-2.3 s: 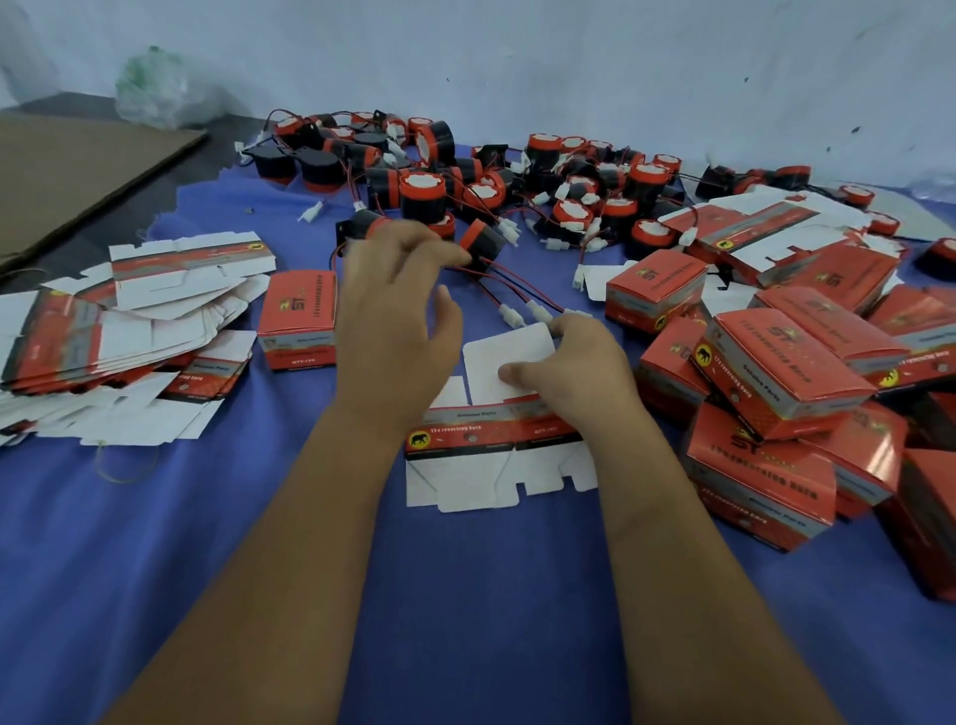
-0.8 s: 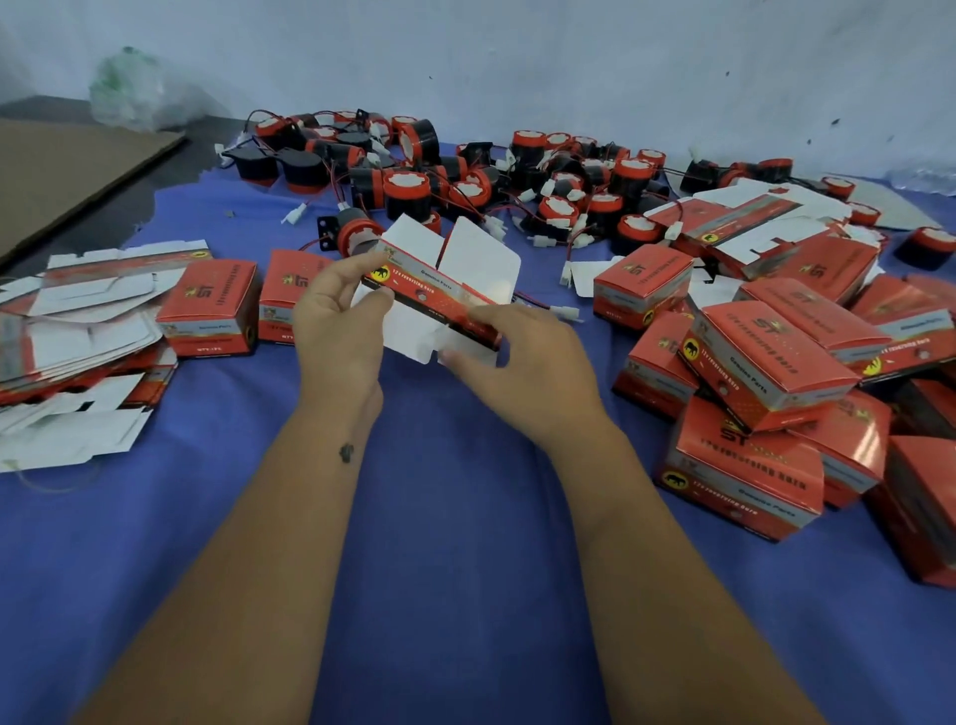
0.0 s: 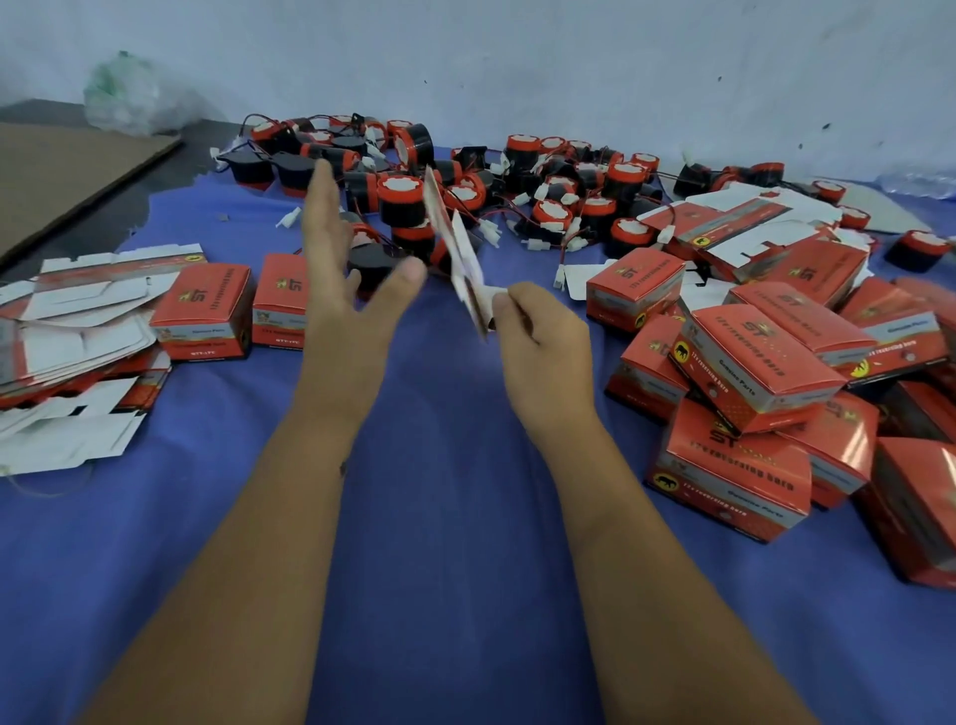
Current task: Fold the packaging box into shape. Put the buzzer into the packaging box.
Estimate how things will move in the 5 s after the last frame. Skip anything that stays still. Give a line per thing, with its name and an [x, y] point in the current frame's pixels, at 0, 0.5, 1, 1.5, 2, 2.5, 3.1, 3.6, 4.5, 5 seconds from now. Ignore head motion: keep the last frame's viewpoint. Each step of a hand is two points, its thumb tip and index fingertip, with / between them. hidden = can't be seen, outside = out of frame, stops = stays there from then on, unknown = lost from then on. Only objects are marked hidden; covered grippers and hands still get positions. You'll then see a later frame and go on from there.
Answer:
red and white packaging box: [460, 257] [438, 246] [490, 289] [466, 292] [457, 303] [450, 323] [454, 330] [463, 327] [384, 238] [379, 247]
red and black wired buzzer: [456, 246] [456, 246] [456, 246] [456, 246] [456, 246] [456, 246] [456, 246] [456, 246] [490, 260] [502, 265]
left hand: [414, 255]/[336, 170] [497, 300]/[380, 180] [512, 344]/[465, 246] [432, 253]/[434, 214] [435, 275]/[415, 237] [388, 245]/[422, 232] [423, 289]/[440, 278] [435, 295]/[448, 271] [372, 242]/[337, 241] [403, 262]/[360, 242]
right hand: [503, 298]/[498, 334] [515, 297]/[502, 281] [565, 294]/[546, 299] [494, 258]/[502, 233] [483, 273]/[480, 234] [479, 310]/[469, 277] [477, 303]/[463, 272] [478, 292]/[472, 282] [466, 233]/[450, 187] [474, 267]/[525, 242]

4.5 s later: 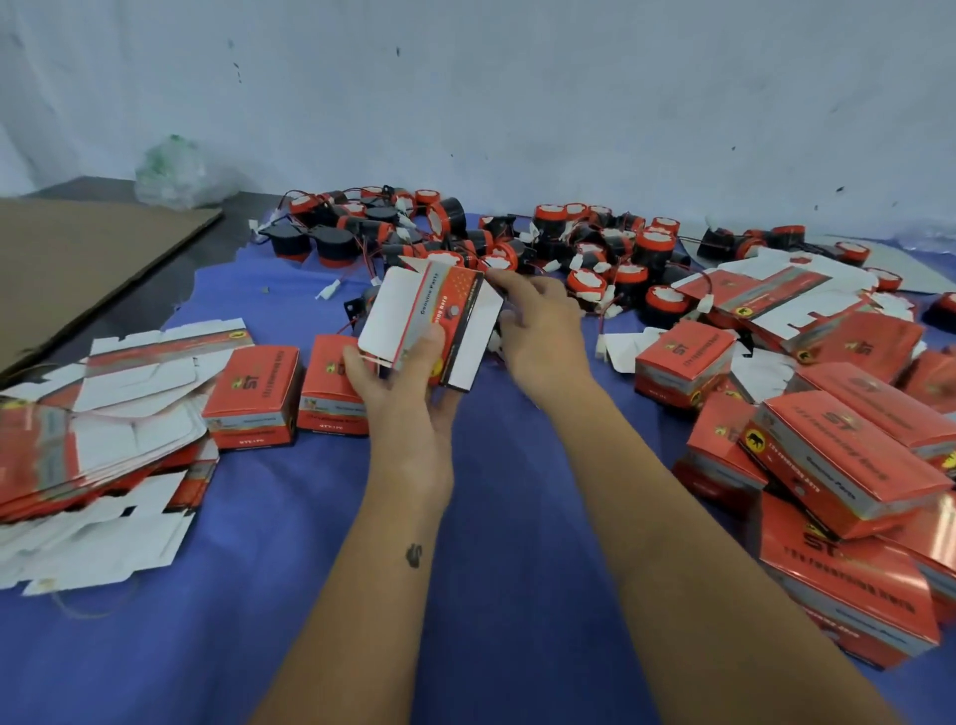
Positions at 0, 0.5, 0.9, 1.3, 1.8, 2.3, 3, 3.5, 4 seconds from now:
red and white packaging box: [436, 321] [431, 330] [474, 371] [480, 383] [476, 379] [479, 390] [511, 413] [509, 411] [505, 400]
red and black wired buzzer: [534, 337] [543, 337] [574, 222] [496, 388] [478, 398] [462, 395] [491, 413] [492, 413] [486, 403]
left hand: [429, 329]/[387, 322] [457, 346]/[410, 324] [512, 410]/[447, 352] [495, 431]/[473, 365] [497, 421]/[463, 360] [484, 435]/[453, 357] [523, 422]/[506, 367] [522, 422]/[503, 366] [519, 399]/[487, 359]
right hand: [512, 310]/[496, 266] [516, 340]/[565, 314] [575, 267]/[597, 174] [514, 430]/[467, 362] [509, 424]/[488, 385] [586, 353]/[576, 356] [519, 372]/[487, 364] [549, 367]/[550, 347] [537, 401]/[535, 338]

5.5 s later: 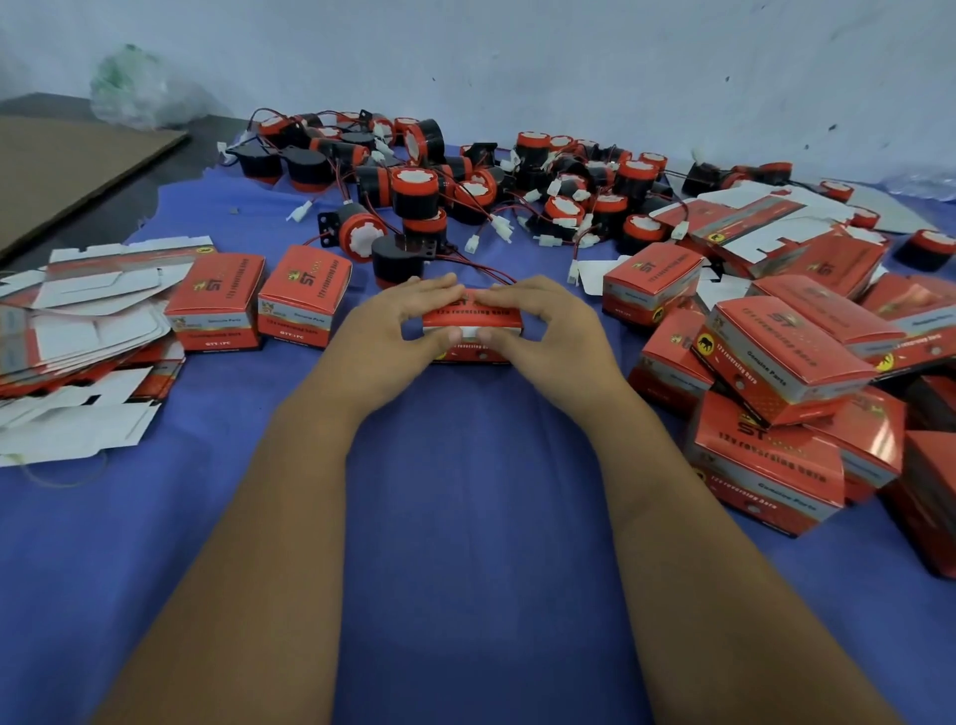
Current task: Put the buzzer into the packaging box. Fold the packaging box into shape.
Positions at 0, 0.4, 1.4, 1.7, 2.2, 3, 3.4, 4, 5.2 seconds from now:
red and white packaging box: [472, 326] [471, 329] [471, 320] [472, 321] [473, 320] [472, 314] [462, 303] [367, 315] [285, 307]
red and white packaging box: [597, 275] [597, 275] [597, 275] [597, 275] [597, 275] [597, 275] [597, 275] [597, 275] [505, 381]
left hand: [456, 326]/[459, 275] [458, 309]/[458, 269] [437, 306]/[455, 275] [436, 303]/[451, 269] [437, 298]/[447, 262] [466, 329]/[482, 298] [464, 320]/[482, 302] [494, 309]/[510, 279] [445, 315]/[444, 290]
right hand: [477, 327]/[479, 289] [490, 305]/[483, 285] [507, 310]/[502, 308] [509, 311]/[504, 306] [509, 310]/[502, 304] [498, 326]/[494, 302] [490, 331]/[481, 289] [523, 282]/[556, 243] [549, 317]/[556, 338]

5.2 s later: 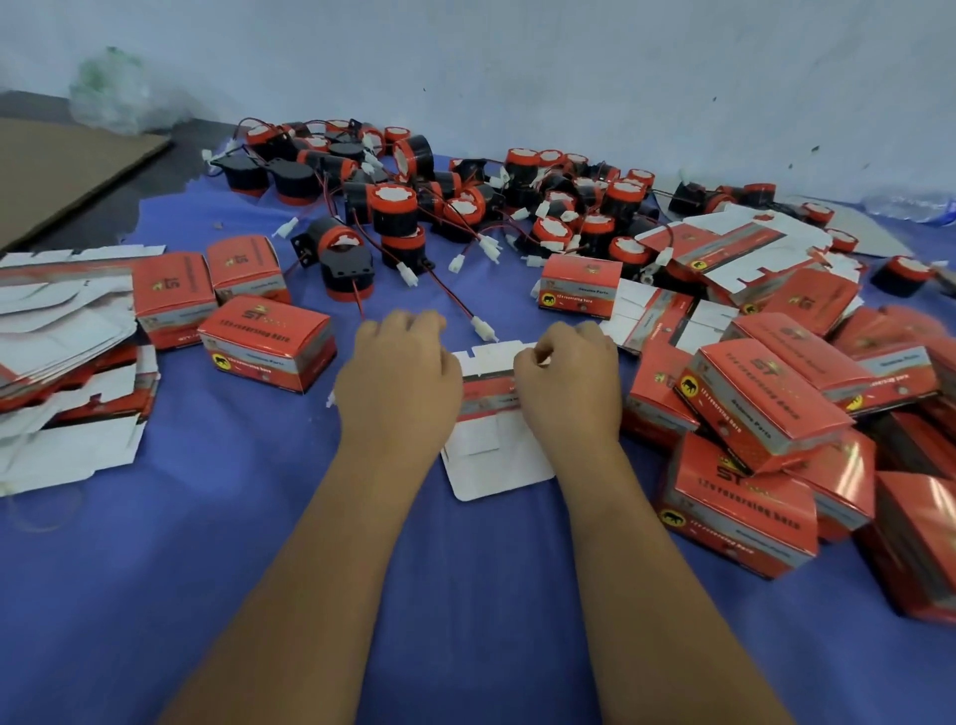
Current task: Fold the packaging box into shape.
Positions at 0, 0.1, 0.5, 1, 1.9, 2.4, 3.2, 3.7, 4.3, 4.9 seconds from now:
red and white packaging box: [490, 411] [486, 412] [476, 388] [466, 294] [487, 312] [448, 272] [476, 300] [446, 323] [478, 328] [475, 348]
left hand: [431, 346]/[430, 319] [442, 362]/[422, 332] [457, 352]/[402, 283] [456, 286]/[383, 224] [542, 360]/[450, 256] [517, 330]/[407, 228] [476, 300]/[421, 215] [388, 273]/[419, 264] [435, 298]/[446, 269] [452, 307]/[485, 314]
right hand: [534, 348]/[540, 369] [524, 356]/[542, 366] [544, 330]/[556, 293] [507, 289]/[552, 237] [533, 297]/[506, 264] [444, 355]/[468, 260] [466, 336]/[509, 251] [465, 312]/[466, 290] [494, 300]/[479, 279] [522, 323]/[488, 307]

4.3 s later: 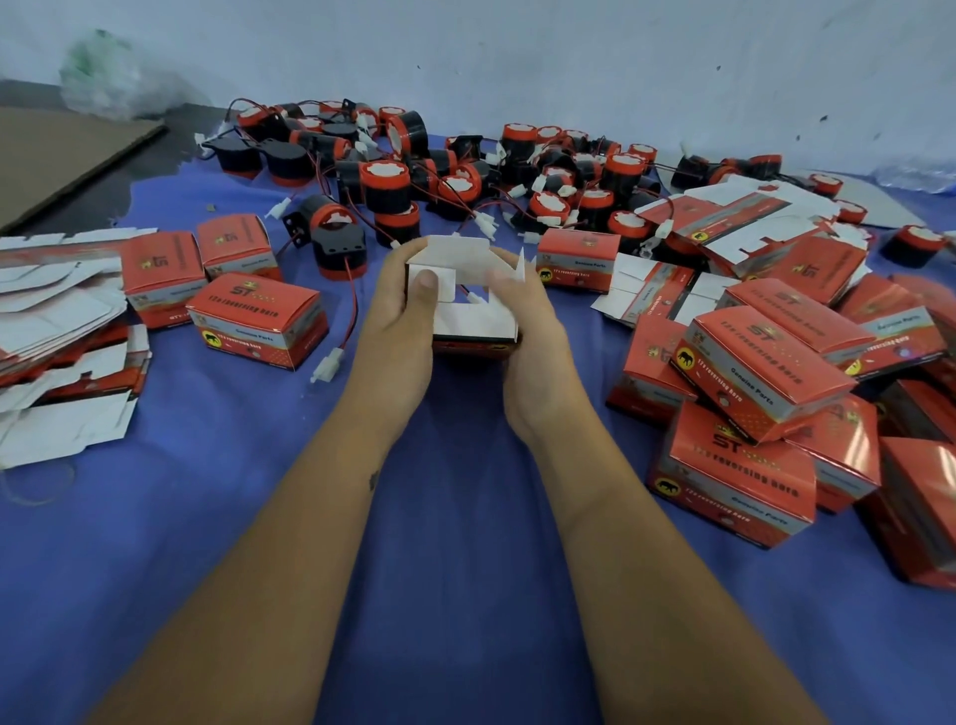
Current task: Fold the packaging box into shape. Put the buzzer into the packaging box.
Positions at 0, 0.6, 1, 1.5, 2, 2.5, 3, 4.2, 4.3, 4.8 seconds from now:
red and white packaging box: [469, 299] [466, 318] [467, 310] [470, 280] [296, 208] [370, 230] [374, 237] [447, 294] [455, 296] [463, 300]
red and black wired buzzer: [341, 250] [341, 250] [341, 250] [341, 250] [384, 287] [427, 324] [415, 340] [493, 271] [468, 292] [456, 313]
left hand: [425, 269]/[435, 238] [441, 276]/[474, 281] [445, 291]/[454, 252] [449, 253]/[417, 249] [298, 226]/[262, 217] [350, 235]/[345, 236] [338, 239]/[353, 259] [480, 327]/[421, 272] [483, 333]/[433, 277] [484, 338]/[447, 281]
right hand: [484, 267]/[469, 248] [514, 292]/[478, 275] [472, 302]/[479, 265] [497, 287]/[491, 259] [354, 330]/[339, 338] [560, 274]/[535, 260] [453, 317]/[425, 267] [553, 258]/[542, 239] [527, 264]/[515, 246] [499, 309]/[494, 313]

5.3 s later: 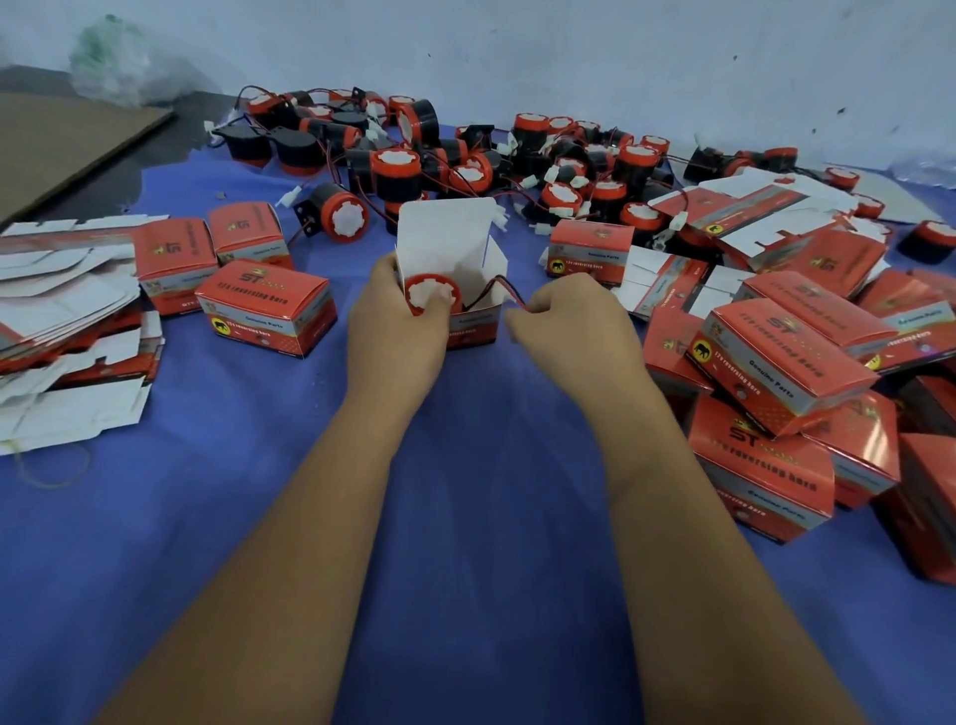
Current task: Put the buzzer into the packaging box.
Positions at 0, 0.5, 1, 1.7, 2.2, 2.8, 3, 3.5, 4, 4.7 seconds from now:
red and white packaging box: [451, 288] [485, 305] [481, 307] [475, 306] [474, 307] [476, 313] [478, 319] [472, 324] stops
red and black wired buzzer: [432, 296] [460, 308] [460, 310] [453, 306] [450, 306] hidden hidden hidden hidden hidden
left hand: [437, 285]/[417, 251] [472, 301]/[480, 259] [467, 303]/[472, 265] [478, 263]/[459, 270] [474, 287]/[457, 275] [451, 292]/[469, 279] [452, 295]/[456, 277] [447, 297]/[452, 279] [450, 322]/[450, 275] [433, 300]/[445, 271]
right hand: [512, 303]/[538, 339] [476, 266]/[479, 261] [509, 274]/[512, 278] [502, 301]/[507, 305] [511, 289]/[508, 274] [494, 303]/[531, 260] [494, 307]/[507, 268] [514, 310]/[485, 293] [477, 326]/[485, 283] [496, 303]/[490, 280]

